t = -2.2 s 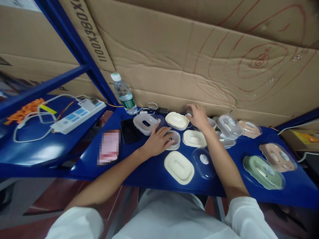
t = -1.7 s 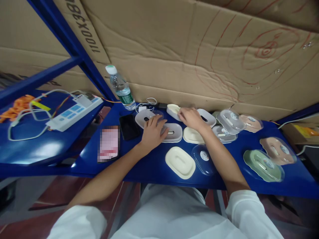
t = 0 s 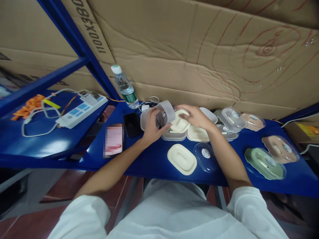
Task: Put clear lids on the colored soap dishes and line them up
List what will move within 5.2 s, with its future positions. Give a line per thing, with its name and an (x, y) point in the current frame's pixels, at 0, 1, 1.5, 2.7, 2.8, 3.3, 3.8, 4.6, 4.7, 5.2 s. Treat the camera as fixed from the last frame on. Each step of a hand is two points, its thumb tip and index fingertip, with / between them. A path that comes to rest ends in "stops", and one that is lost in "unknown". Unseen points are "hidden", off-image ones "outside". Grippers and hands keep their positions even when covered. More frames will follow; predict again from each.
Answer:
cream soap tray: (180, 121) (190, 112) stops
cream soap tray: (182, 159) (182, 159) (185, 161) (170, 107) stops
clear plastic lid: (206, 157) (206, 157) (208, 162) (180, 132) stops
clear plastic lid: (234, 118) (234, 118) (234, 118) (234, 118) (234, 118) (234, 118) (193, 125) (198, 109) (195, 109) hidden
lavender soap dish: (233, 120) (233, 120) (233, 120) (233, 120) (233, 120) (233, 120) (192, 129) (173, 120) (173, 121) (175, 119)
cream soap tray: hidden hidden hidden hidden hidden hidden (193, 138) (173, 122) (174, 123) (173, 129)
left hand: (171, 126)/(163, 110) (181, 170)/(193, 150) (179, 172)/(189, 164) (172, 133)/(176, 127) (177, 144)/(184, 140) (185, 155)/(191, 154) (176, 148)/(171, 116) (168, 126)/(163, 108) (169, 127)/(164, 109) (170, 129)/(160, 108)
right hand: (179, 115)/(172, 108) (228, 158)/(220, 148) (205, 173)/(211, 159) (209, 130)/(204, 123) (224, 142)/(220, 134) (231, 133)/(245, 118) (200, 143)/(197, 118) (195, 114)/(192, 104) (196, 115)/(194, 105) (178, 125)/(171, 120)

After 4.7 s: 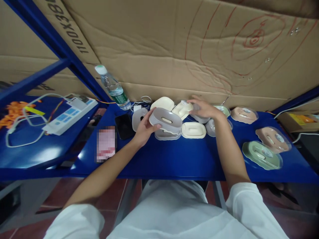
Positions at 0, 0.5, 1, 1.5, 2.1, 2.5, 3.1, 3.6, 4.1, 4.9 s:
lavender soap dish: (165, 119) (166, 118) (184, 105) (180, 101) stops
cream soap tray: (166, 121) (167, 128) (167, 122) (185, 108) (184, 117) stops
clear plastic lid: (212, 127) (212, 127) (212, 127) (212, 127) (212, 127) (215, 125) (217, 143) (190, 132) (182, 94) (209, 105)
lavender soap dish: (212, 129) (212, 129) (212, 129) (212, 129) (212, 129) (215, 127) (217, 146) (190, 136) (180, 109) (180, 109)
cream soap tray: hidden hidden hidden hidden hidden hidden (216, 153) (193, 158) (190, 160) (146, 100)
left hand: (161, 126)/(156, 108) (161, 128)/(151, 107) (166, 134)/(156, 113) (173, 140)/(174, 127) (171, 141)/(177, 135) (172, 142)/(179, 137) (178, 154)/(188, 152) (184, 168)/(188, 159) (181, 170)/(183, 164) (148, 106)/(145, 106)
right hand: (189, 112)/(186, 102) (169, 123)/(162, 119) (181, 113)/(177, 105) (187, 116)/(183, 114) (212, 110)/(210, 105) (217, 133)/(219, 121) (219, 153)/(221, 139) (192, 148)/(190, 129) (181, 102)/(183, 89) (204, 109)/(207, 102)

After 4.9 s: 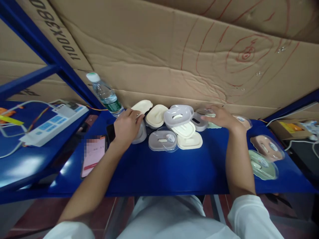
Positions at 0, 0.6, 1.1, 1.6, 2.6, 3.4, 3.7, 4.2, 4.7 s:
clear plastic lid: (206, 114) (203, 122) stops
clear plastic lid: (214, 119) (214, 119) (217, 123) (220, 138) (164, 127) (176, 112) (180, 114) stops
green soap dish: (213, 123) (213, 123) (216, 125) (219, 141) (160, 136) (146, 114) (148, 119) (163, 102) (163, 105)
cream soap tray: hidden hidden hidden hidden (163, 134) (146, 114) (150, 118) (155, 121) (136, 110)
left hand: (143, 115)/(140, 114) (150, 123)/(148, 117) (169, 146)/(173, 143) (172, 153)/(175, 153) (167, 149)/(141, 119) (153, 124)/(129, 106) (156, 132)/(137, 110) (158, 132)/(153, 119) (141, 119)/(129, 110)
right hand: (200, 118)/(204, 111) (215, 117)/(209, 110) (215, 128)/(220, 116) (217, 146)/(227, 138) (168, 147)/(161, 121) (168, 113)/(167, 103) (160, 125)/(151, 122) (168, 107)/(166, 106) (171, 109)/(166, 102)

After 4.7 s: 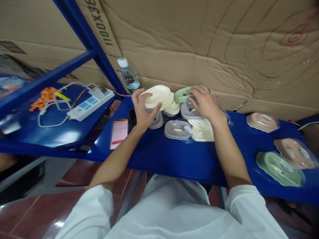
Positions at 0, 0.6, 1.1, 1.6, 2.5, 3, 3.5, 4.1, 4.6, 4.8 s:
cream soap tray: hidden (232, 104) (231, 143) (231, 143) (231, 143) (231, 143) (231, 143) (231, 143) hidden hidden
clear plastic lid: (281, 169) (281, 169) (281, 169) (265, 176) (232, 119) (221, 114) stops
green soap dish: (278, 171) (278, 171) (278, 171) (263, 177) (193, 144) (193, 138) (199, 164) (224, 153) (233, 143) (233, 143)
cream soap tray: hidden hidden hidden hidden (194, 145) (194, 140) (193, 171) (205, 169) (171, 127) (174, 125)
left hand: (162, 105)/(152, 96) (185, 142)/(188, 132) (193, 159)/(204, 159) (191, 153)/(198, 153) (193, 161)/(194, 129) (191, 153)/(191, 126) (195, 188)/(208, 152) (196, 180)/(206, 180) (166, 139)/(174, 139) (169, 132)/(176, 132)
right hand: (191, 98)/(186, 92) (231, 114)/(229, 105) (218, 148)/(227, 137) (261, 184)/(273, 171) (224, 127)/(230, 114) (221, 129)/(225, 113) (207, 182)/(201, 166) (226, 167)/(224, 158) (244, 149)/(250, 136) (269, 149)/(284, 143)

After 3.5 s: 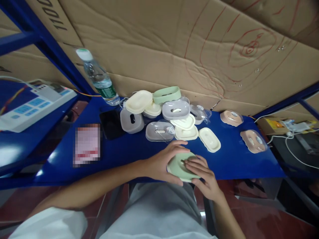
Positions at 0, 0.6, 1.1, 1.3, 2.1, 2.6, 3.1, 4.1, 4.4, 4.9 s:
green soap dish: (182, 166) (205, 150) (211, 140) stops
cream soap tray: (177, 174) (189, 168) (152, 130) (155, 127) (160, 128) stops
clear plastic lid: (254, 140) (254, 140) (254, 140) (256, 139) (204, 157) (208, 116) (198, 113) stops
pink soap dish: (253, 142) (253, 142) (253, 142) (255, 141) (200, 159) (186, 156) (183, 146) (209, 136) stops
cream soap tray: hidden hidden hidden hidden (201, 159) (186, 157) (183, 147) (163, 127) (154, 117) (151, 117)
left hand: (181, 189)/(190, 151) (181, 180)/(190, 178) (147, 143)/(156, 142) (150, 135)/(158, 134) (185, 176)/(179, 130) (185, 171)/(182, 138) (182, 161)/(176, 133) (166, 144)/(160, 124) (158, 129)/(151, 118) (153, 127)/(152, 116)
right hand: (191, 180)/(185, 165) (207, 162)/(205, 153) (220, 143)/(223, 131) (237, 140)/(246, 134) (203, 174)/(207, 150) (202, 118)/(212, 108) (199, 128)/(198, 117) (209, 145)/(208, 139) (209, 143)/(207, 136) (209, 143)/(209, 134)

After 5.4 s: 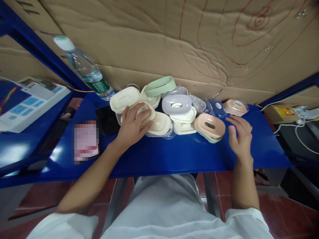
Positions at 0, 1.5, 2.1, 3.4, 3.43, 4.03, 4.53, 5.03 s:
cream soap tray: (159, 123) (159, 123) (159, 123) (159, 123) (159, 123) (159, 123) (155, 127) (154, 127)
cream soap tray: (142, 114) (135, 114) (149, 114) (138, 111) (138, 111) (137, 111) stops
clear plastic lid: (236, 106) (237, 116) (235, 116) (235, 116) (235, 116) (235, 116) (257, 109) (172, 171)
pink soap dish: (235, 108) (236, 118) (234, 118) (234, 118) (234, 118) (234, 118) (249, 108) (172, 175)
left hand: (151, 122)/(151, 113) (150, 120)/(147, 110) (157, 125)/(158, 115) (148, 117)/(142, 106) (149, 117)/(142, 106) (149, 117)/(143, 106) (161, 140)/(161, 125) (175, 201)/(159, 162)
right hand: (228, 126)/(224, 119) (228, 120)/(239, 112) (228, 120)/(239, 111) (228, 119)/(239, 111) (228, 119)/(239, 111) (228, 120)/(239, 111) (241, 117)/(265, 102) (177, 191)/(172, 167)

